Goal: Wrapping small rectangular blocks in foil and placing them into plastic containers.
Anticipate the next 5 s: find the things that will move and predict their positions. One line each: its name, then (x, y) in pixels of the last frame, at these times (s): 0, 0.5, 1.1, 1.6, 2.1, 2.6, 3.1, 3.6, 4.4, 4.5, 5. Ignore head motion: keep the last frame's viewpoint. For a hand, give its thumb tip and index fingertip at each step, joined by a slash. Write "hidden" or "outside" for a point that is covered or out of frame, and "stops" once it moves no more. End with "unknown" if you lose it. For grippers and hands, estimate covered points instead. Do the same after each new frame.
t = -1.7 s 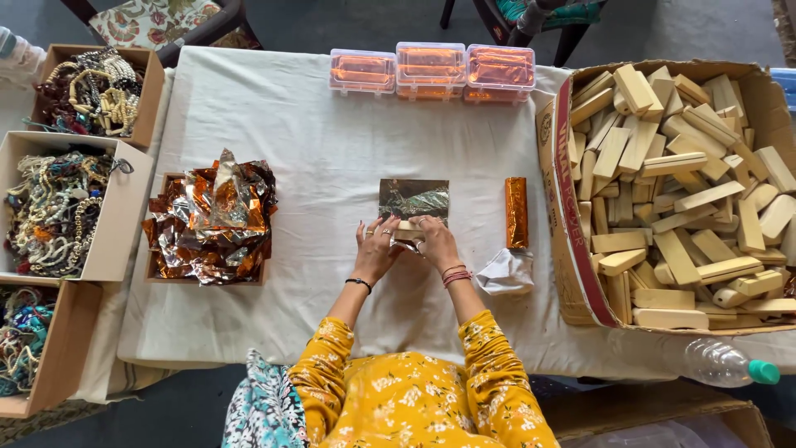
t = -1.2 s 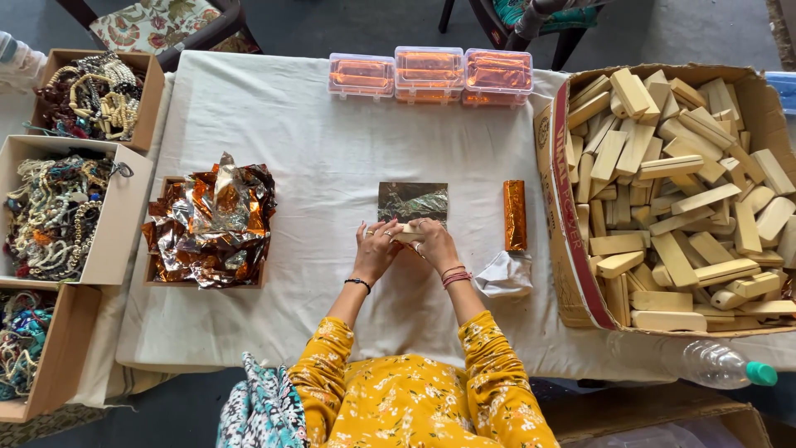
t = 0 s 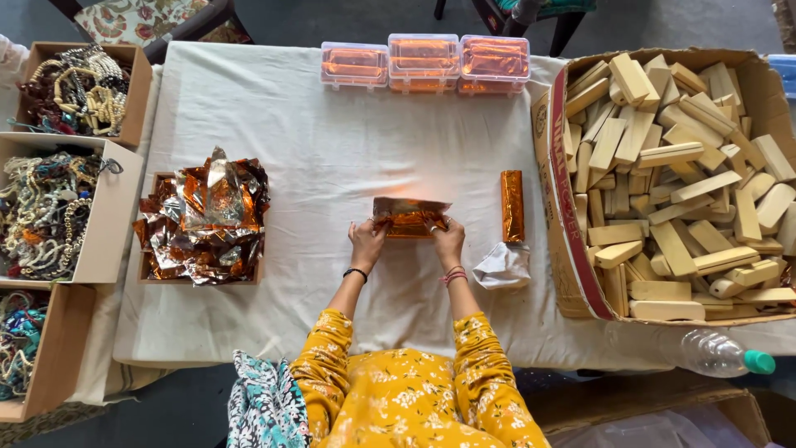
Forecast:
left hand: (390, 223)/(388, 219) (396, 238)/(398, 224) (403, 239)/(412, 220) (409, 241)/(414, 220) (403, 240)/(413, 219) (409, 245)/(412, 222) (384, 240)/(376, 218) (400, 249)/(402, 223) (399, 244)/(398, 222) (399, 243)/(397, 225) (399, 232)/(395, 219)
right hand: (430, 221)/(433, 214) (430, 221)/(434, 214) (431, 215)/(436, 215) (451, 221)/(455, 212) (424, 240)/(423, 221) (423, 245)/(430, 224) (422, 246)/(428, 228) (423, 247)/(428, 228) (424, 245)/(431, 229) (424, 243)/(431, 228) (425, 232)/(433, 226)

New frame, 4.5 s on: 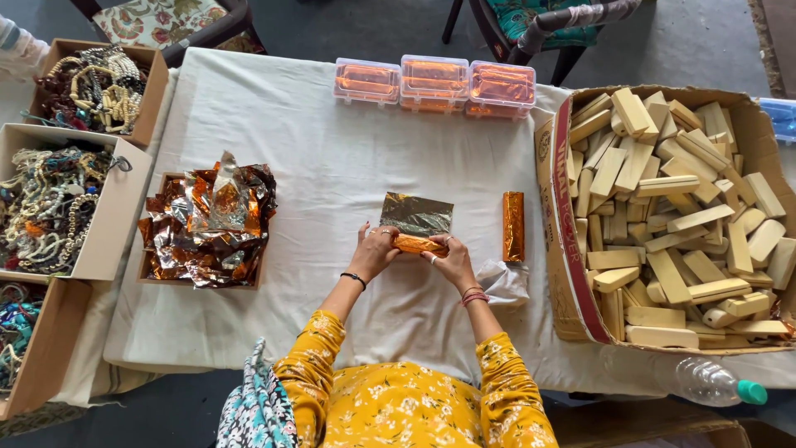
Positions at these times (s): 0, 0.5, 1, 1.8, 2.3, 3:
small wooden block for foil wrapping: (417, 244) (415, 238) (414, 232) (408, 230) (412, 226) (413, 233)
left hand: (399, 251)/(398, 234) (400, 241)/(396, 228) (397, 231)/(390, 225) (394, 223)/(382, 224) (399, 231)/(403, 218) (401, 236)/(408, 226)
right hand: (423, 252)/(431, 238) (425, 242)/(433, 236) (428, 231)/(439, 237) (419, 242)/(423, 223) (425, 238)/(423, 217) (421, 244)/(421, 223)

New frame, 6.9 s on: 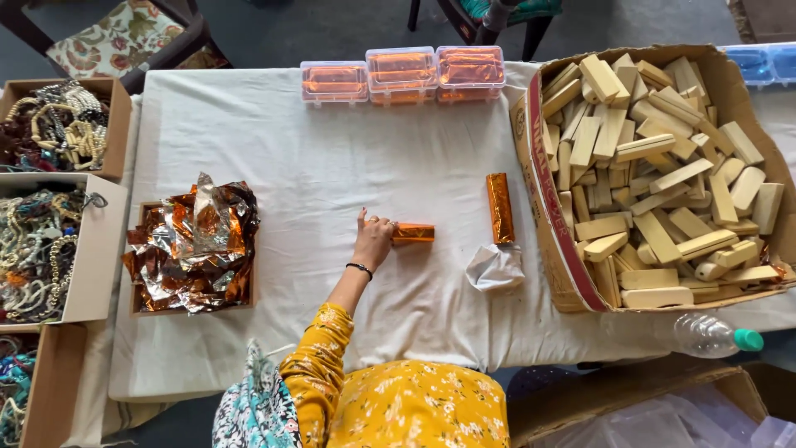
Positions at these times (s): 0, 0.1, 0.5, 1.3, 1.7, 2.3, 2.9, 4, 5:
small wooden block for foil wrapping: (408, 233) (408, 232) (405, 230) (404, 244) (403, 252) (408, 211) (402, 202) (399, 202) (395, 206)
clear hinged plastic container: hidden hidden hidden (420, 213) (405, 194) (397, 215) stops
left hand: (385, 232)/(396, 228) (385, 232)/(395, 227) (383, 232)/(393, 225) (387, 248)/(391, 241) (387, 265)/(390, 253) (395, 225)/(394, 213) (389, 208)/(387, 200) (392, 216)/(382, 200) (373, 263)/(350, 246)

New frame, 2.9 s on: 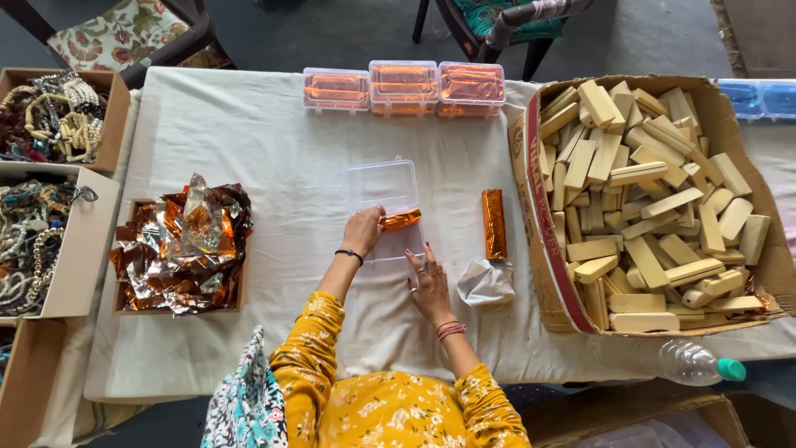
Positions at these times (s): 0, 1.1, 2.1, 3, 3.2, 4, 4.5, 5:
copper foil-wrapped block: (494, 224) (494, 224) (486, 221) (430, 217) (389, 238) (388, 245) (394, 245) (396, 249)
left hand: (382, 225)/(381, 217) (385, 234)/(376, 217) (363, 281)/(341, 262) (362, 282)/(341, 262) (362, 281)/(341, 262) (361, 278)/(336, 260) (391, 270)/(380, 242) (391, 274)/(381, 246)
right hand: (411, 281)/(409, 251) (412, 275)/(416, 245) (489, 221)/(501, 220) (441, 229)/(446, 211) (406, 246)/(403, 230) (426, 233)/(424, 223) (423, 240)/(426, 235) (433, 236)/(432, 221)

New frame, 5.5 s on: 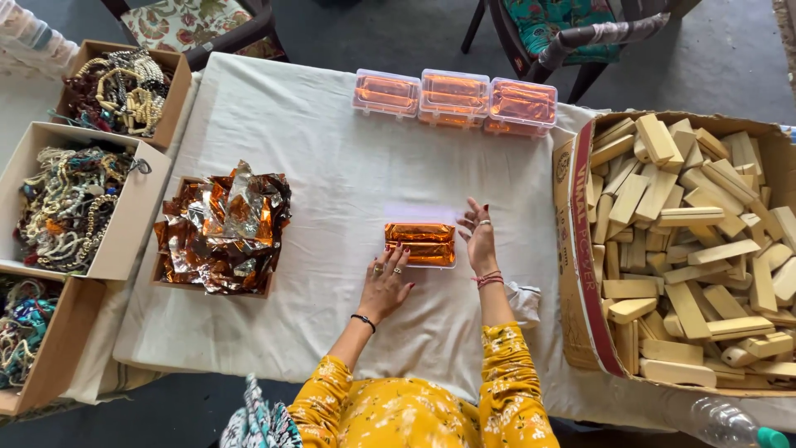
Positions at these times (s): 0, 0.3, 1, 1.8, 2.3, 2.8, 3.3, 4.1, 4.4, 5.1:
clear hinged plastic container: (419, 241) (419, 235) (417, 236) (320, 147) (305, 96) (308, 79) (327, 76) stops
left hand: (411, 282)/(405, 249) (387, 276)/(366, 254) (416, 263)/(421, 236) (323, 166)/(326, 149) (305, 117)/(312, 100) (312, 102)/(312, 89) (360, 173)/(337, 150) (421, 299)/(415, 271) stops
right hand: (483, 206)/(468, 199) (448, 249)/(444, 240) (431, 263)/(440, 238) (425, 264)/(441, 243) (422, 265)/(436, 243) (422, 269)/(436, 246) (428, 268)/(443, 247) (513, 226)/(518, 217) (625, 237)/(639, 232) (614, 244)/(651, 248)

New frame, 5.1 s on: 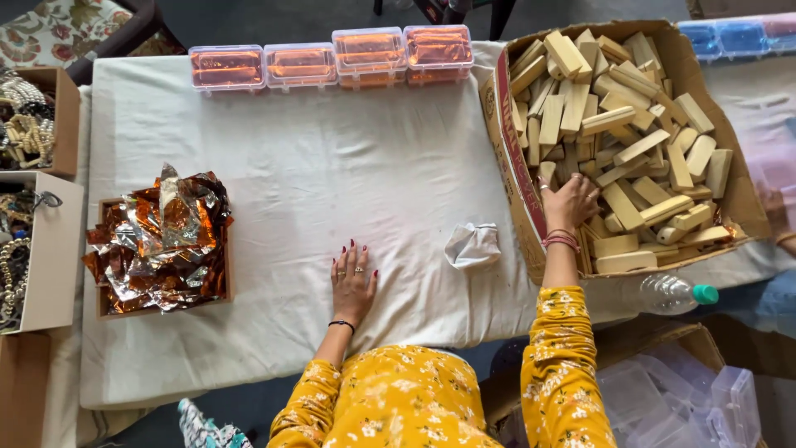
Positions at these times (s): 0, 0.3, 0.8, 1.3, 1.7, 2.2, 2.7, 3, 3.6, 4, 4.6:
pale wooden block: hidden hidden (569, 168) (567, 195) (567, 195) (541, 182) (546, 177) (551, 171) (387, 241) (301, 223) (272, 208)
pale wooden block: hidden hidden hidden (644, 186) (597, 191) (585, 203) (588, 207) (587, 209) (447, 218) (405, 256) (388, 239)
left hand: (375, 273)/(365, 248) (374, 274)/(365, 249) (373, 275)/(365, 250) (372, 273)/(364, 249) (371, 275)/(363, 250) (371, 275)/(362, 251) (371, 276)/(362, 251) (373, 276)/(363, 251) (365, 237)/(381, 230) (286, 233)/(289, 227) (365, 243)/(370, 237)
right hand: (544, 179)/(576, 175) (536, 185)/(561, 170) (550, 170)/(580, 168) (624, 187)/(648, 182) (576, 190)/(591, 186) (551, 186)/(554, 187) (528, 185)/(560, 190) (538, 178)/(561, 185) (428, 220)/(432, 212) (403, 251)/(399, 251) (413, 253)/(417, 225)

